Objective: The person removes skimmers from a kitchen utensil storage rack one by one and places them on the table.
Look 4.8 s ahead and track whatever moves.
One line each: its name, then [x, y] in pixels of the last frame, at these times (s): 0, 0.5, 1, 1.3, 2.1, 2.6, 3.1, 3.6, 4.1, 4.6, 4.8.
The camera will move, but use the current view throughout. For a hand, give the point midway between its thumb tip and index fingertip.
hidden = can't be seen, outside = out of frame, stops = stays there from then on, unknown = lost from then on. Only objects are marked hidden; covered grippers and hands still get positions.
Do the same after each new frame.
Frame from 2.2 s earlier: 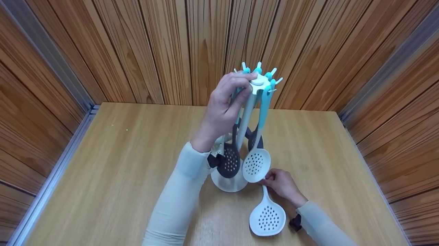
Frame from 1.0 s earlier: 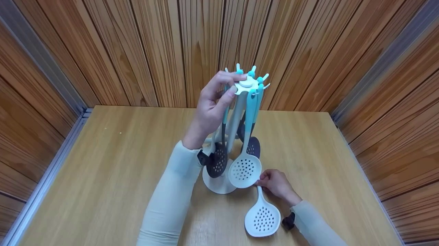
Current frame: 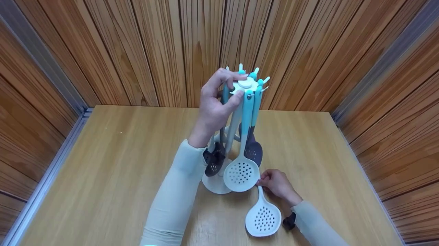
pale skimmer with turquoise handle: [244, 139] [244, 139] [244, 139] [244, 139] [242, 146] [244, 149] [247, 151] [248, 153] [252, 154] [272, 157] [278, 160]
right hand: [262, 181] [265, 174] [263, 151] [247, 147] [237, 150] [240, 152] [240, 155] [242, 157] [245, 157] [267, 160] [274, 162]

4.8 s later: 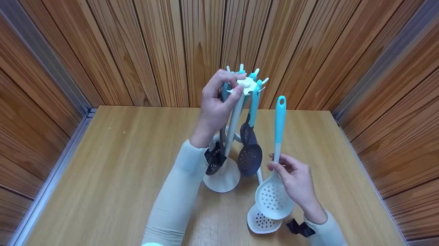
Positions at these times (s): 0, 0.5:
pale skimmer with turquoise handle: [276, 157] [292, 163]
right hand: [274, 160] [290, 162]

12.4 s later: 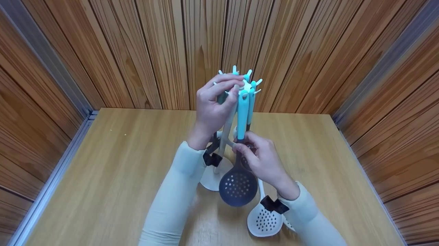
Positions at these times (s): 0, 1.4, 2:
dark round skimmer with turquoise handle: [240, 148] [258, 148] [284, 150]
right hand: [238, 143] [257, 144] [282, 144]

